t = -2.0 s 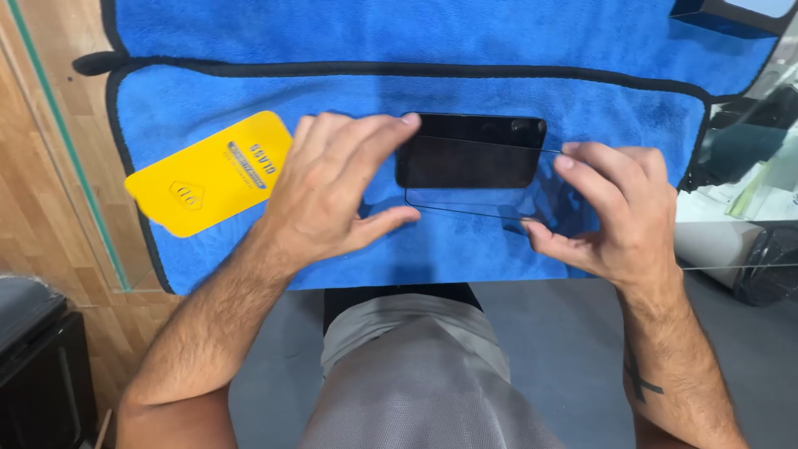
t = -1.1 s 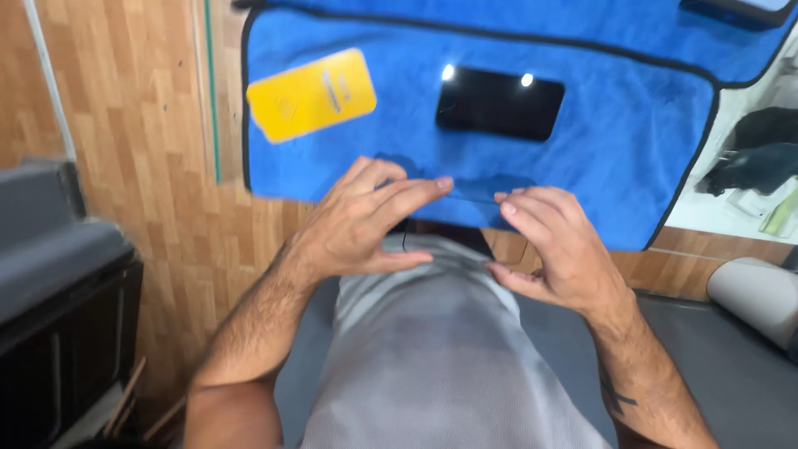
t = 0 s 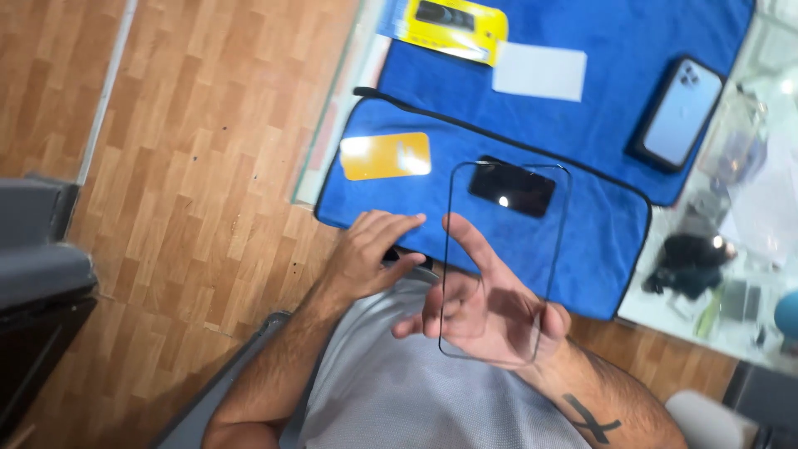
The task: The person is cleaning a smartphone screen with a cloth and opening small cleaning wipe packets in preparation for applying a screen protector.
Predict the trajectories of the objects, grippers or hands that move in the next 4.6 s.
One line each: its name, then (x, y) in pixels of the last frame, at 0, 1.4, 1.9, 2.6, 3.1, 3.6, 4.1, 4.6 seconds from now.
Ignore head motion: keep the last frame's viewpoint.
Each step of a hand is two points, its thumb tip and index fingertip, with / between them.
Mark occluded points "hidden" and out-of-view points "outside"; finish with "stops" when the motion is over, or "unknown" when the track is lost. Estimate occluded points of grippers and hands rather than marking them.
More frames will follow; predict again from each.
clear glass screen protector with black rim: (503, 262) (572, 221) (637, 260) (684, 231) (695, 233) (710, 237) (695, 238) (592, 248)
yellow backing sheet marked 9D GLASS: (385, 156) (396, 158) (403, 173) (462, 179) (473, 188) (577, 252) (408, 196) (362, 150)
left hand: (423, 260)/(422, 219) (389, 174)/(392, 130) (415, 169)/(406, 165) (482, 183)/(473, 157) (489, 191)/(491, 161) (583, 261)/(591, 230) (441, 194)/(427, 182) (452, 177)/(441, 151)
right hand: (551, 318)/(446, 217) (555, 264)/(583, 210) (619, 291)/(644, 258) (682, 264)/(684, 225) (695, 266)/(693, 228) (711, 272)/(705, 231) (697, 277)/(691, 230) (599, 278)/(593, 220)

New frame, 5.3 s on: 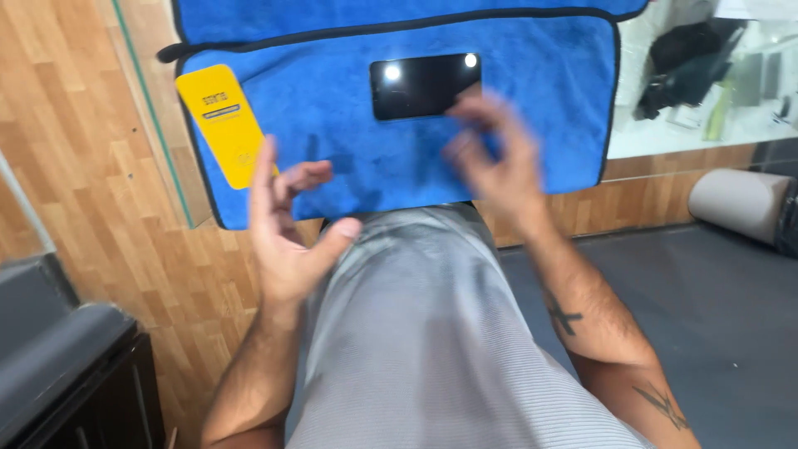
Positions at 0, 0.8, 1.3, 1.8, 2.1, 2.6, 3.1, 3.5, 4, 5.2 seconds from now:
clear glass screen protector with black rim: (318, 206) (341, 146) (340, 139) (337, 134) (341, 134) (341, 135) (345, 134) (349, 132) (347, 131) (288, 163)
blue microfiber towel with black trim and gray underside: (405, 125) (409, 124) (379, 124) (382, 127) (379, 124) (386, 123) (385, 127) (383, 126) (388, 128) (392, 126)
left hand: (354, 223)/(267, 143) (364, 171)/(313, 97) (357, 160)/(314, 94) (358, 156)/(315, 91) (360, 152)/(312, 87) (358, 152)/(316, 85) (372, 160)/(317, 85) (376, 158)/(320, 83) (369, 153)/(319, 82) (307, 182)/(257, 119)
right hand: (457, 140)/(459, 111) (578, 59)/(606, 21) (378, 131)/(370, 109) (383, 85)/(379, 54) (382, 129)/(364, 106) (410, 135)/(394, 109) (421, 140)/(405, 116) (388, 124)/(367, 103) (417, 106)/(394, 86) (527, 19)/(529, 2)

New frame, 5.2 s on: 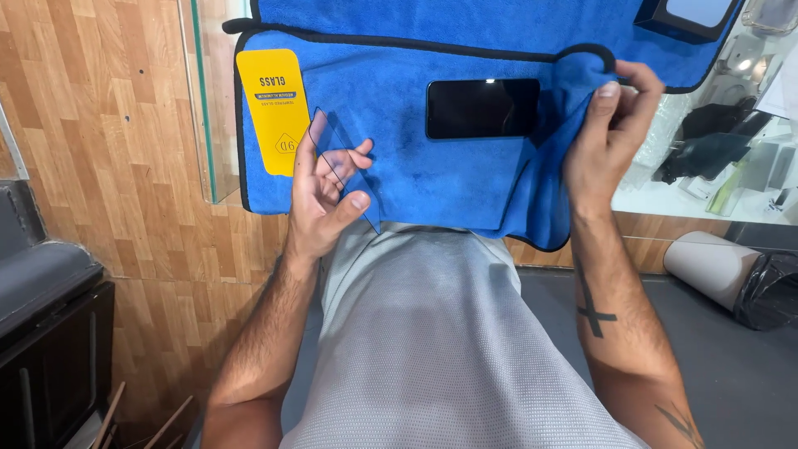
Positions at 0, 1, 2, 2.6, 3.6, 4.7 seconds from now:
clear glass screen protector with black rim: (344, 170) (351, 153) (371, 152) (335, 158) (346, 178) (371, 175)
blue microfiber towel with black trim and gray underside: (434, 142) (443, 148) (457, 154) (423, 141) (424, 139) (436, 146)
left hand: (363, 195)/(320, 118) (369, 179)/(332, 99) (383, 179)/(351, 94) (359, 188)/(313, 101) (369, 206)/(322, 126) (390, 204)/(352, 123)
right hand: (613, 88)/(614, 70) (565, 227)/(621, 240) (630, 242)/(625, 208) (441, 173)/(461, 186) (501, 123)/(503, 149) (593, 262)/(594, 275)

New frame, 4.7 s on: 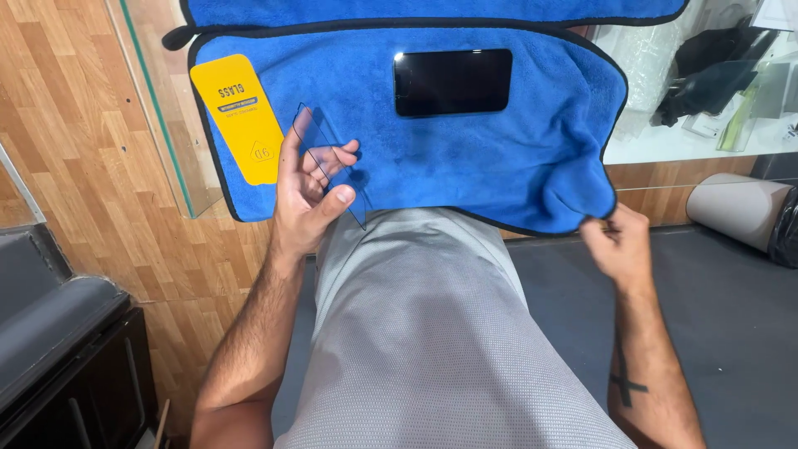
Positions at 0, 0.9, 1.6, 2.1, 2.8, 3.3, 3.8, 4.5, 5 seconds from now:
clear glass screen protector with black rim: (330, 165) (328, 162) (332, 154) (323, 167) (204, 204) (307, 145) (327, 116) (325, 128) (305, 141)
yellow backing sheet marked 9D GLASS: (239, 118) (239, 118) (239, 118) (239, 118) (226, 125) (580, 83) (584, 51) (555, 76) (537, 80)
left hand: (354, 192)/(304, 114) (349, 187)/(301, 112) (357, 180)/(305, 103) (350, 197)/(293, 109) (224, 221)/(167, 166) (321, 172)/(273, 87) (348, 141)/(298, 65) (343, 152)/(297, 75) (323, 170)/(278, 90)
right hand: (591, 221)/(593, 235) (471, 100)/(456, 81) (585, 165)/(573, 158) (617, 150)/(615, 140) (236, 134)/(251, 139) (591, 89)/(585, 100) (602, 53)/(604, 30) (577, 74)/(577, 52) (553, 90)/(575, 57)

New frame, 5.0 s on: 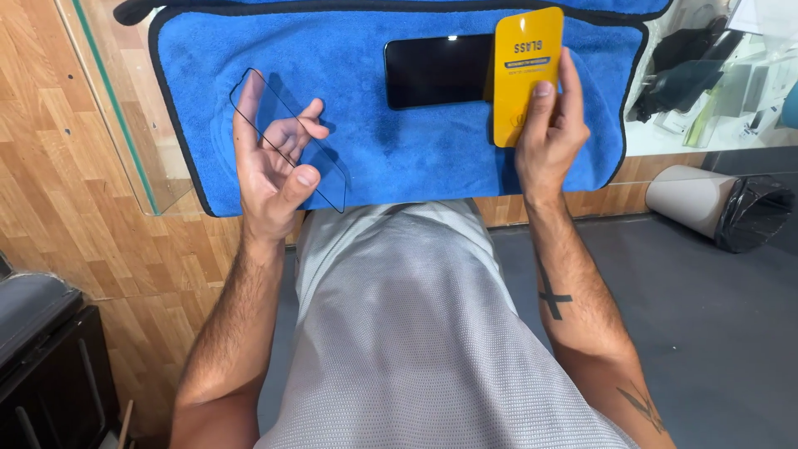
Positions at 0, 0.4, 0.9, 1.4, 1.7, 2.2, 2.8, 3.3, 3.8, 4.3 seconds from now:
clear glass screen protector with black rim: (288, 140) (261, 156) (199, 164) (219, 164) (220, 162) (224, 154) (220, 156) stops
yellow backing sheet marked 9D GLASS: (526, 77) (451, 103) (437, 153) (509, 96) (500, 92) (482, 130) (480, 78) (477, 94) (489, 99) (455, 97)
left hand: (310, 173)/(255, 81) (284, 195)/(228, 94) (233, 213)/(153, 99) (251, 207)/(178, 104) (249, 205)/(180, 105) (253, 196)/(185, 95) (250, 198)/(179, 98) (244, 195)/(174, 96) stops
right hand: (545, 89)/(567, 56) (474, 117)/(487, 83) (454, 149)/(478, 111) (523, 65)/(515, 104) (516, 60)/(525, 104) (496, 111)/(491, 113) (497, 61)/(495, 45) (504, 75)/(502, 57) (513, 74)/(507, 59) (477, 75)/(476, 60)

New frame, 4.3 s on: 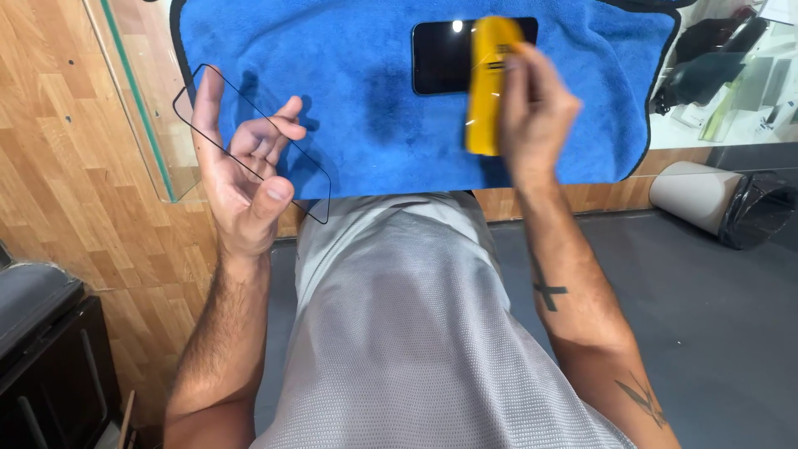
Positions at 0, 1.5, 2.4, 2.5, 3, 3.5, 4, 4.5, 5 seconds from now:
yellow backing sheet marked 9D GLASS: (491, 85) (458, 42) (486, 85) (482, 88) (440, 126) (514, 56) (470, 46) (424, 70) (571, 85)
right hand: (515, 62)/(514, 47) (478, 13)/outside (488, 61)/(491, 36) (484, 65)/(484, 42) (429, 102)/(421, 83) (516, 23)/(528, 33) (470, 14)/(494, 29) (420, 44)/(450, 62) (585, 61)/(576, 56)

